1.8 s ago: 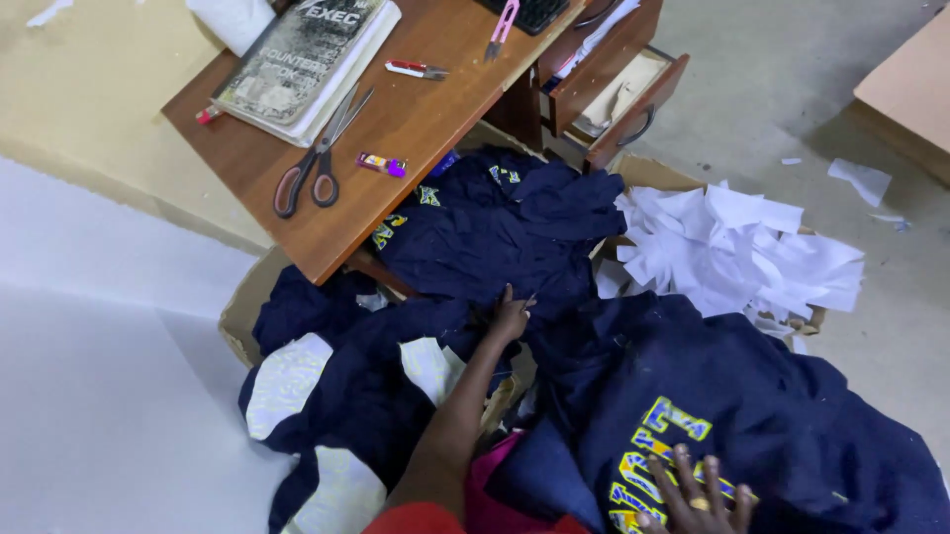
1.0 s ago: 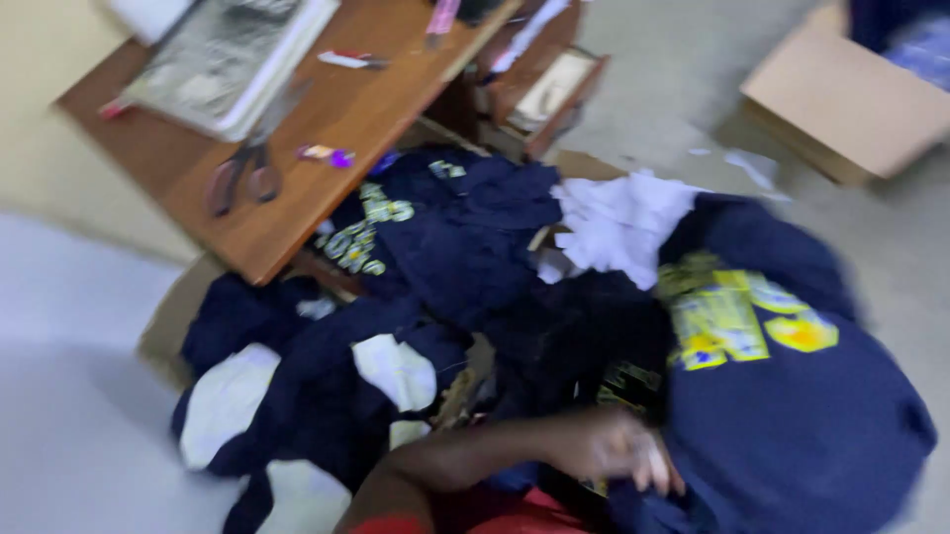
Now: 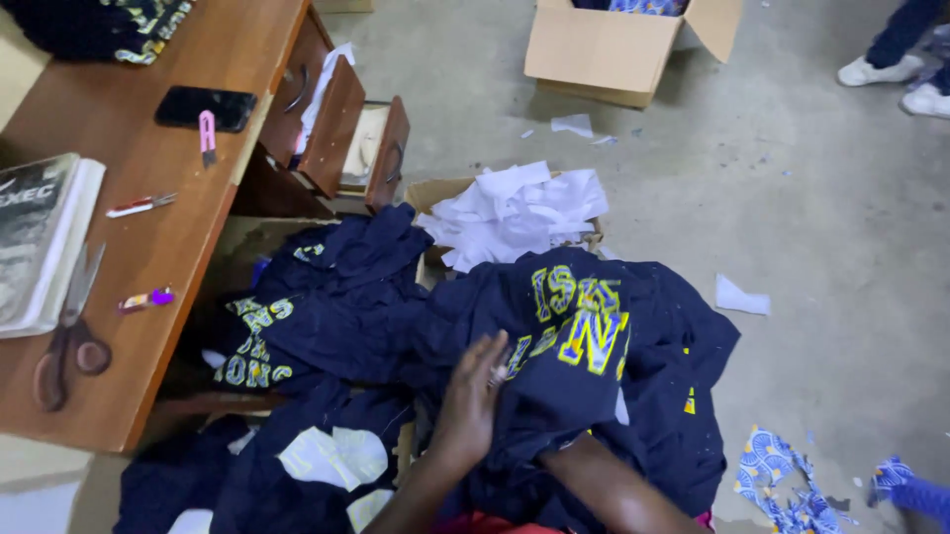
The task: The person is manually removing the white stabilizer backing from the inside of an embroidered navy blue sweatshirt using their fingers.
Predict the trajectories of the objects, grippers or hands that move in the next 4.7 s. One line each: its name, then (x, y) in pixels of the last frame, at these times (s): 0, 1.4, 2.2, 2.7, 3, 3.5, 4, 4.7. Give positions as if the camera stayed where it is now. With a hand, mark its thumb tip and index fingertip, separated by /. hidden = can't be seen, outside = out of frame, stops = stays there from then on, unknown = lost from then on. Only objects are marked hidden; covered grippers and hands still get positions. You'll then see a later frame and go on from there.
navy sweatshirt with ISK LIONS lettering: (572, 363) (566, 368) (579, 379) (579, 383) stops
small metal thread snips: (497, 374) (594, 509) (562, 439) (549, 415) (542, 401) (580, 406) (590, 417) (593, 400)
left hand: (501, 371)/(504, 336) (595, 486)/(629, 486) (550, 432)/(577, 425) (573, 489)/(605, 504) (554, 408)/(589, 384) (577, 422)/(586, 379) (571, 424)/(595, 414) (572, 406)/(587, 385)
right hand: outside (704, 342)/(694, 341) (642, 370)/(662, 396) (654, 401)/(618, 356) (637, 378)/(624, 380) (644, 379)/(637, 361) (642, 382)/(632, 370) (627, 399)/(617, 384)

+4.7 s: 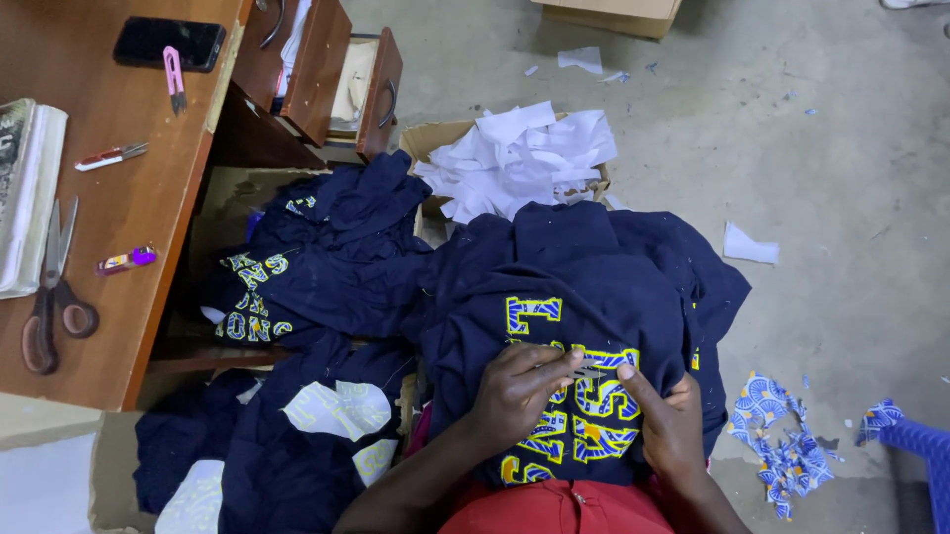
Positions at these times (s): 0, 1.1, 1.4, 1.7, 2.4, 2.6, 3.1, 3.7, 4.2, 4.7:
small metal thread snips: (585, 368) (586, 366) (573, 365) (575, 360) (599, 368) (608, 367) (604, 367) (620, 384) (608, 369) (626, 365)
left hand: (564, 374)/(577, 354) (562, 374)/(573, 349) (567, 378)/(580, 354) (564, 372)/(571, 342) (585, 379)/(594, 349) (590, 377)/(602, 351) (589, 376)/(601, 349) (604, 386)/(627, 364) (610, 383)/(616, 347) (624, 370)/(624, 355)
right hand: (619, 366)/(610, 351) (623, 371)/(612, 361) (623, 372)/(613, 362) (622, 374)/(613, 369) (650, 372)/(631, 346) (650, 367)/(629, 353) (648, 367)/(628, 356) (689, 336)/(703, 358) (669, 319)/(691, 345) (666, 331)/(697, 367)

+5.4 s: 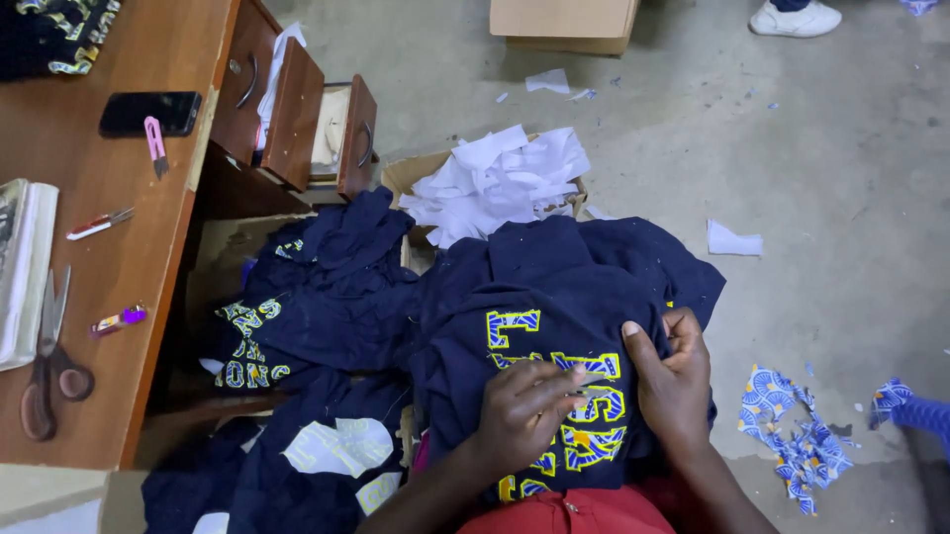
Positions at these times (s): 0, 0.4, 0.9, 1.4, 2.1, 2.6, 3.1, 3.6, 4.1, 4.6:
navy sweatshirt with ISK LIONS lettering: (549, 363) (550, 366) (550, 366) (557, 357) (554, 363) (550, 365) (557, 359) (553, 363) (571, 363) (563, 342)
small metal thread snips: (585, 381) (597, 382) (599, 384) (578, 392) (577, 389) (574, 399) (592, 413) (599, 412) (585, 418) (565, 422)
left hand: (583, 396)/(583, 373) (588, 393)/(591, 377) (588, 394)/(595, 379) (571, 401)/(576, 378) (574, 396)/(580, 375) (571, 407)/(576, 376) (588, 427)/(585, 398) (593, 426)/(594, 399) (584, 438)/(582, 406) (558, 429)/(557, 404)
right hand: (633, 324)/(657, 345) (633, 328)/(659, 348) (634, 328)/(659, 343) (611, 361)/(610, 334) (606, 359)/(595, 332) (620, 365)/(607, 336) (629, 375)/(624, 351) (621, 375)/(618, 370) (617, 408)/(602, 384) (639, 386)/(623, 359)

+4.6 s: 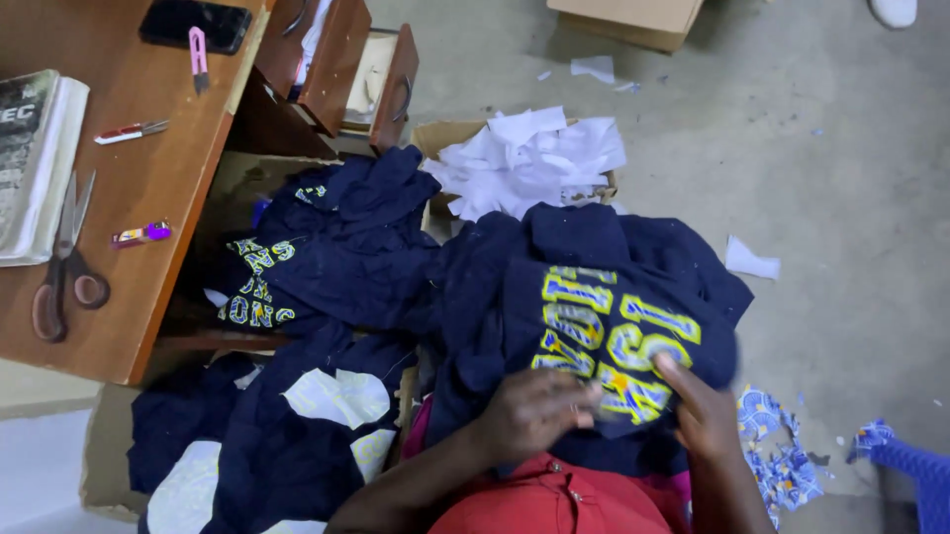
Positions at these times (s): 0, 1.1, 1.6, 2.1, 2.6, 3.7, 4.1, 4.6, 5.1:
navy sweatshirt with ISK LIONS lettering: (606, 334) (622, 348) stops
small metal thread snips: (601, 412) (625, 401) (630, 405) (628, 406) (637, 414) (644, 420) (645, 417) (647, 420) (656, 421)
left hand: (592, 419)/(597, 393) (604, 402)/(624, 390) (601, 402)/(629, 393) (608, 406)/(628, 393) (622, 427)/(637, 398) (622, 430)/(640, 401) (625, 429)/(641, 402) (630, 433)/(642, 404) (643, 439)/(654, 408)
right hand: (675, 389)/(663, 360) (667, 365)/(651, 326) (664, 364)/(661, 330) (664, 366)/(659, 330) (652, 374)/(656, 328) (655, 374)/(669, 335) (656, 373)/(659, 339) (659, 369)/(660, 335) (681, 368)/(695, 320)

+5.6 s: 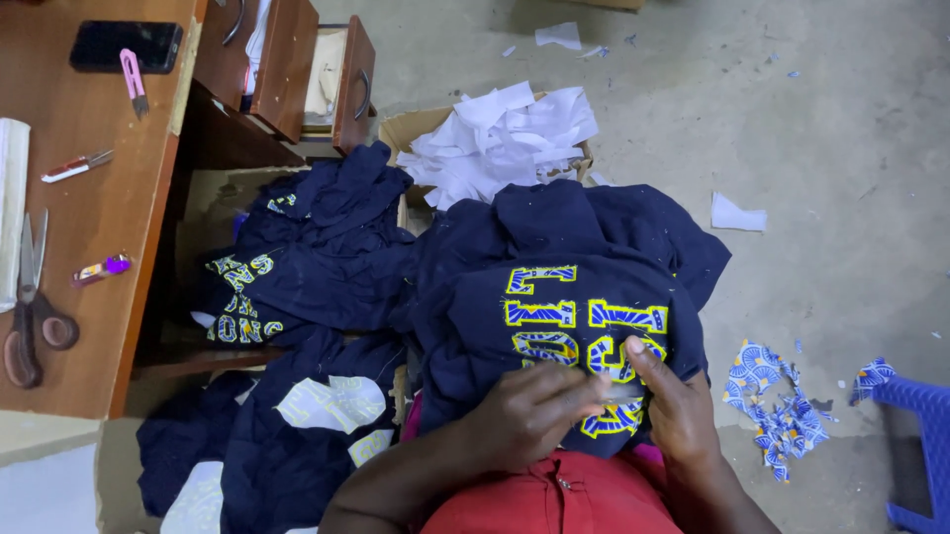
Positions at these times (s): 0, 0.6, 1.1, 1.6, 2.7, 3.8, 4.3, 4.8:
small metal thread snips: (617, 395) (605, 395) (603, 389) (613, 392) (616, 392) (593, 395) (574, 409) (583, 415)
left hand: (595, 410)/(607, 382) (581, 409)/(596, 383) (593, 408)/(598, 371) (600, 409)/(606, 378) (596, 401)/(610, 380) (580, 410)/(584, 382) (561, 424)/(570, 395) (578, 433)/(580, 403)
right hand: (632, 339)/(653, 285) (634, 332)/(634, 293) (634, 331)/(631, 293) (631, 333)/(637, 291) (633, 329)/(637, 287) (636, 324)/(622, 299) (647, 324)/(612, 312) (643, 329)/(617, 318)

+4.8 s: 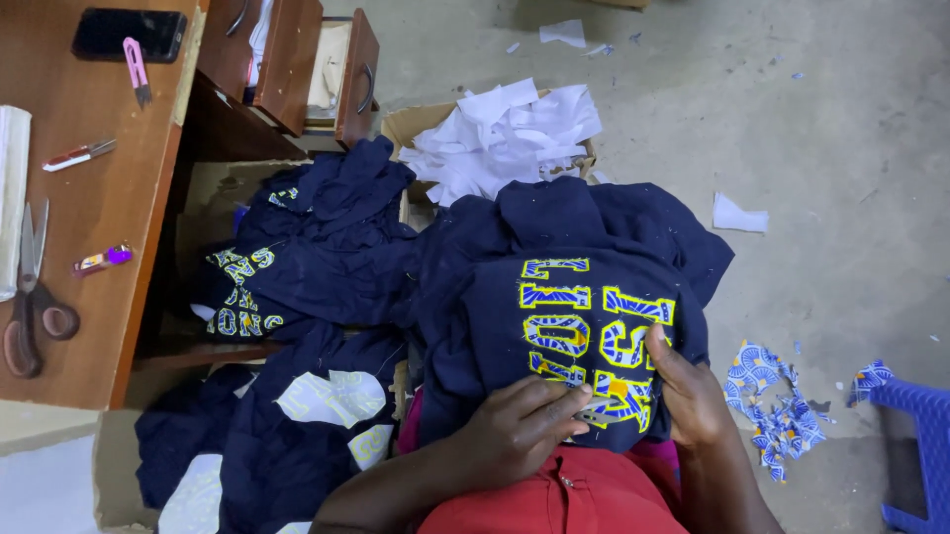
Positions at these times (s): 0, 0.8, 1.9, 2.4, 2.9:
small metal thread snips: (589, 408) (587, 399) (558, 391) (559, 368) (562, 375)
left hand: (583, 426)/(587, 395) (578, 418)/(584, 386) (549, 407)/(552, 379) (554, 386)/(552, 355) (559, 391)/(558, 362)
right hand: (650, 323)/(623, 313) (657, 324)/(620, 318) (669, 336)/(620, 332) (667, 336)/(618, 329) (671, 330)/(626, 323)

